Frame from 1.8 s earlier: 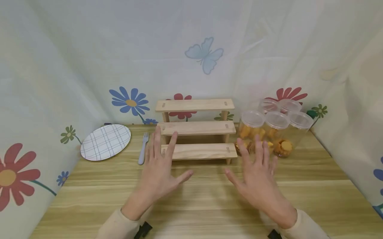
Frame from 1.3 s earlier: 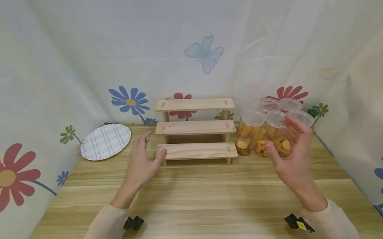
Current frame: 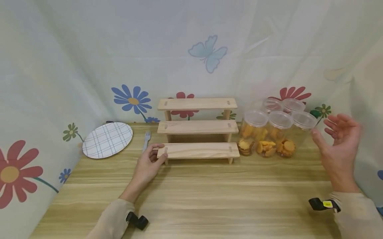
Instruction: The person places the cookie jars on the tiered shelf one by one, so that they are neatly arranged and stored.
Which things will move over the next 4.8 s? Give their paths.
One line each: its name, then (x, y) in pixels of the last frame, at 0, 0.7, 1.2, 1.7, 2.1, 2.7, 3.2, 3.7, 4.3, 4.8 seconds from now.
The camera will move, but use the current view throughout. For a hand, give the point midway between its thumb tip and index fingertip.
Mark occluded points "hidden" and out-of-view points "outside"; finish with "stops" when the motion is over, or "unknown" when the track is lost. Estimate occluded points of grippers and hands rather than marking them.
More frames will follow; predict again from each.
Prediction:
clear lidded cookie jar: (296, 134) (296, 134) (296, 134) (295, 134) (296, 134) (306, 127) (327, 111) (323, 85) (269, 72) (228, 71)
right hand: (318, 123) (293, 136) (285, 140) (283, 142) (283, 141) (291, 137) (308, 123) (302, 101) (256, 87) (220, 84)

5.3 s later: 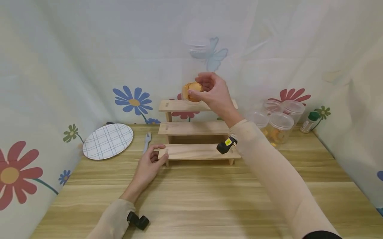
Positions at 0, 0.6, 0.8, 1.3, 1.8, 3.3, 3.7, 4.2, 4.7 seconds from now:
clear lidded cookie jar: (196, 72) (173, 82) (171, 83) stops
right hand: (190, 85) (171, 92) (169, 94) (169, 96) (170, 96) (230, 89) (262, 92) (281, 105) (281, 119)

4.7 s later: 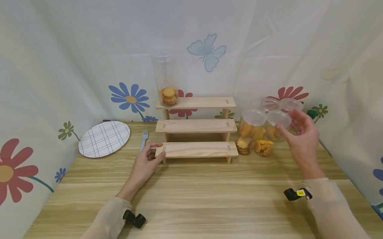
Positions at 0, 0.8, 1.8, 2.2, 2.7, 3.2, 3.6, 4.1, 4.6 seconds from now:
clear lidded cookie jar: (271, 133) (271, 133) (271, 134) (272, 133) (280, 126) (287, 122) (296, 112) (287, 85) (247, 73)
right hand: (278, 118) (265, 133) (261, 136) (262, 136) (268, 132) (276, 127) (286, 117) (273, 92) (234, 80)

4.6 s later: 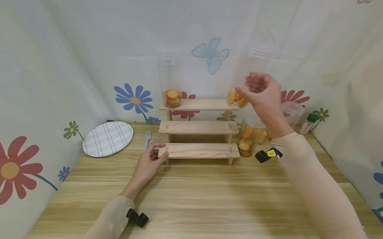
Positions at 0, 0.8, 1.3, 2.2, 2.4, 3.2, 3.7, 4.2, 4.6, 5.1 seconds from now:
clear lidded cookie jar: (250, 76) (205, 82) (200, 82) stops
right hand: (237, 83) (199, 86) (195, 88) (197, 92) (200, 92) (245, 99) (262, 110) (257, 121) (250, 126) (245, 131)

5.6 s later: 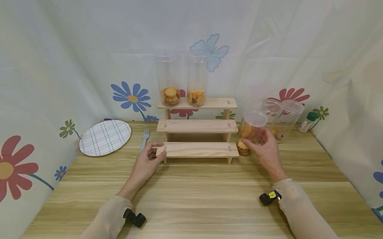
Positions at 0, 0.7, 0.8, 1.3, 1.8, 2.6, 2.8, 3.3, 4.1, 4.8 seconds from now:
clear lidded cookie jar: (250, 133) (250, 133) (250, 133) (250, 133) (252, 131) (260, 115) (256, 105) (240, 84) (228, 79) (228, 79)
right hand: (243, 133) (243, 134) (242, 134) (242, 135) (244, 132) (251, 114) (248, 105) (231, 84) (223, 82) (223, 85)

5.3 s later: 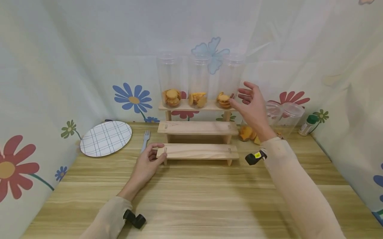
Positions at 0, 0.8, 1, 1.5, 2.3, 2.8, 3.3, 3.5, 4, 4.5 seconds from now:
right hand: (232, 92) (259, 101) (263, 103) (272, 104) (298, 105) (295, 114) (288, 122) (285, 123) (280, 125) (280, 124)

